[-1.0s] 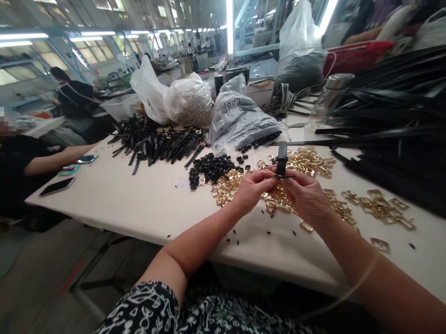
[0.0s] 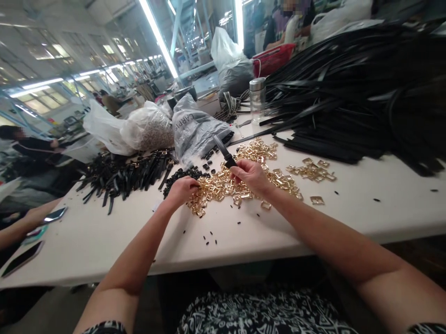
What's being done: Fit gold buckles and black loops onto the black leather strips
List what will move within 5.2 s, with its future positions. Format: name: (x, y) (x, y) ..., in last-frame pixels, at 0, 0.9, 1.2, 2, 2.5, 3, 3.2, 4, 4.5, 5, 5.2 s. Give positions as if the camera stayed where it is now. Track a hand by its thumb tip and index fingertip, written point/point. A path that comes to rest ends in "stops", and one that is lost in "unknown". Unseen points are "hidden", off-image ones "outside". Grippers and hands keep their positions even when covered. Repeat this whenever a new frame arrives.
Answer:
black leather strip: (225, 153) (223, 160) (221, 163) (222, 169) (219, 168) (212, 165) (209, 167) (212, 175) (208, 180) (212, 173) (208, 173)
left hand: (197, 188)/(200, 188) (218, 174)/(215, 170) (220, 174)/(217, 170) (224, 180)/(222, 176) (226, 181)/(226, 176) (215, 169)/(215, 172) (219, 172)/(218, 171) (225, 179)/(224, 176) (220, 184)/(224, 182) (224, 178)/(222, 175) (224, 177)/(222, 175)
right hand: (230, 168)/(233, 172) (227, 174)/(230, 177) (225, 177)/(230, 180) (227, 182)/(228, 184) (224, 182)/(224, 185) (230, 176)/(230, 180) (229, 178)/(230, 183) (227, 179)/(229, 184) (226, 188)/(230, 191) (231, 180)/(233, 185) (229, 181)/(231, 184)

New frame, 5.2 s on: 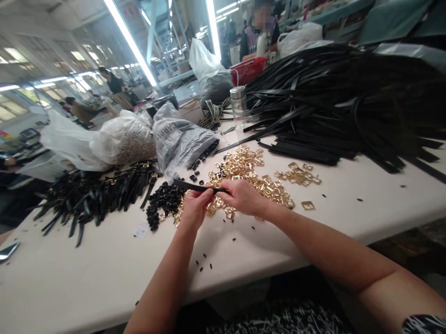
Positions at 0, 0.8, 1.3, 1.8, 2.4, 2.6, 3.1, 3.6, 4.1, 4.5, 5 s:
black leather strip: hidden hidden hidden hidden hidden (291, 155) (257, 158) (228, 186) (227, 187) (229, 187) (243, 174)
left hand: (214, 190)/(212, 187) (220, 193)/(217, 191) (219, 191)/(218, 190) (127, 171)/(135, 169) (217, 189)/(206, 175) (222, 193)/(213, 179) (215, 185)/(213, 177) (213, 184)/(209, 176) (209, 181)/(210, 176) (213, 182)/(209, 176) (238, 198)/(237, 192)
right hand: (221, 194)/(223, 197) (222, 192)/(229, 198) (217, 193)/(221, 199) (249, 151)/(246, 149) (295, 139)/(294, 140) (293, 159)/(293, 153) (269, 156)/(274, 168) (227, 190)/(224, 183) (227, 191)/(225, 188) (228, 191)/(226, 187) (241, 167)/(233, 164)

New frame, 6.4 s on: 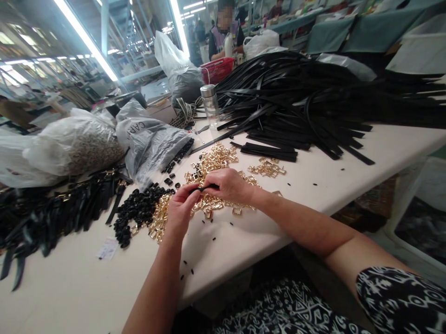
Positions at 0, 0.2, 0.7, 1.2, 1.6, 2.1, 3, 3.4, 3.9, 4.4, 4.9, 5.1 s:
small black loop: hidden hidden hidden hidden hidden (179, 179) (199, 192) (201, 191) (196, 185) stops
left hand: (200, 192)/(197, 184) (203, 193)/(203, 189) (192, 187)/(197, 194) (198, 189)/(200, 193) (173, 184)/(180, 181) (180, 180)/(180, 178) (200, 195)/(197, 191) (198, 193)/(196, 195) (155, 191)/(156, 190) (168, 192)/(172, 191) (175, 207)/(175, 207) (166, 206)/(171, 202)
right hand: (205, 189)/(207, 190) (206, 190)/(207, 191) (204, 189)/(206, 189) (200, 194)/(199, 190) (207, 181)/(209, 182) (207, 179)/(209, 179) (197, 199)/(191, 180) (201, 194)/(207, 190) (207, 185)/(210, 185) stops

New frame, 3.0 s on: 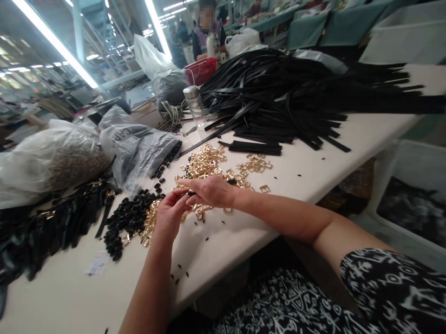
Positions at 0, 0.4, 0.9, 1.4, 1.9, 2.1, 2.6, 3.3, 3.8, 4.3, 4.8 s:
black leather strip: (195, 194) (197, 192) (195, 185) (197, 184) (196, 189) (196, 186) (196, 177) (193, 189) (191, 193) (190, 190) (188, 188)
gold buckle: hidden hidden hidden hidden hidden (161, 204) (166, 186) (172, 193) (173, 194) (175, 192) (177, 190)
small black loop: (190, 194) (191, 192) (186, 187) (187, 186) (186, 191) (186, 188) (187, 178) (185, 192) (184, 196) (186, 191) hidden
left hand: (190, 196)/(187, 193) (188, 195)/(186, 197) (145, 197)/(147, 196) (160, 196)/(163, 195) (168, 211)/(168, 211) (158, 211)/(163, 207) (167, 187)/(162, 182) (172, 191)/(170, 189) (175, 192)/(172, 186) (172, 190)/(170, 184) (172, 195)/(172, 199)
right hand: (187, 201)/(180, 182) (191, 196)/(197, 191) (197, 186)/(200, 185) (197, 186)/(200, 185) (195, 190)/(200, 190) (196, 188)/(199, 188) (198, 180)/(201, 181) (194, 191)/(198, 191) (194, 195)/(198, 195) (195, 190)/(201, 193) (197, 186)/(199, 192)

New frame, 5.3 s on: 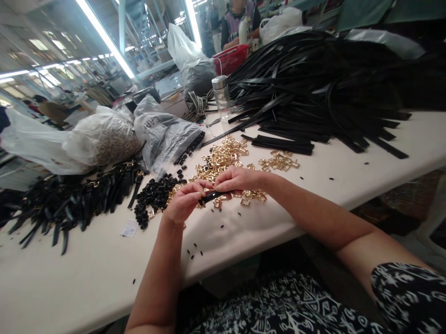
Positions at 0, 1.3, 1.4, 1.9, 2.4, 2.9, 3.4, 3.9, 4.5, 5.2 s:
black leather strip: (212, 196) (204, 175) (204, 174) (203, 176) (204, 179) (199, 178) (201, 176) (206, 183) (214, 186) (204, 158)
gold buckle: (207, 192) (204, 175) (207, 175) (204, 177) (196, 175) (198, 179) hidden hidden hidden hidden
left hand: (202, 194)/(202, 196) (202, 188)/(198, 184) (204, 186)/(202, 183) (202, 179)/(201, 178) (193, 176)/(189, 172) (196, 178)/(191, 175) (206, 179)/(202, 175) (206, 183)/(210, 176) (212, 191)/(210, 191) (210, 180)/(211, 179)
right hand: (216, 191)/(220, 197) (206, 181)/(208, 181) (206, 181)/(209, 180) (209, 183)/(208, 185) (211, 186)/(212, 191) (210, 186)/(213, 191) (208, 179)/(214, 182) (211, 182)/(220, 185) (215, 170)/(219, 174) (207, 177)/(201, 174)

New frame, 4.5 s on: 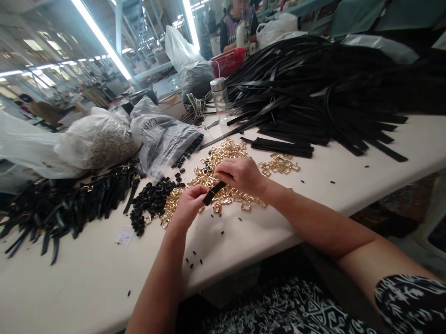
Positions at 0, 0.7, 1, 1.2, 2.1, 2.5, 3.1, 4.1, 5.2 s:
black leather strip: (214, 191) (204, 162) (199, 160) (195, 155) (193, 154) (200, 159) (192, 165) (193, 172) (190, 169)
left hand: (212, 196)/(210, 196) (210, 185)/(210, 183) (212, 185)/(212, 182) (209, 184)/(207, 177) (182, 187)/(184, 185) (187, 176)/(188, 179) (197, 182)/(192, 180) (198, 187)/(198, 181) (190, 179)/(194, 181)
right hand: (216, 174)/(219, 178) (207, 182)/(201, 179) (209, 181)/(203, 178) (212, 178)/(205, 173) (213, 178)/(211, 175) (213, 180)/(212, 181) (210, 184)/(210, 184) (213, 187)/(215, 189) (209, 184)/(211, 186)

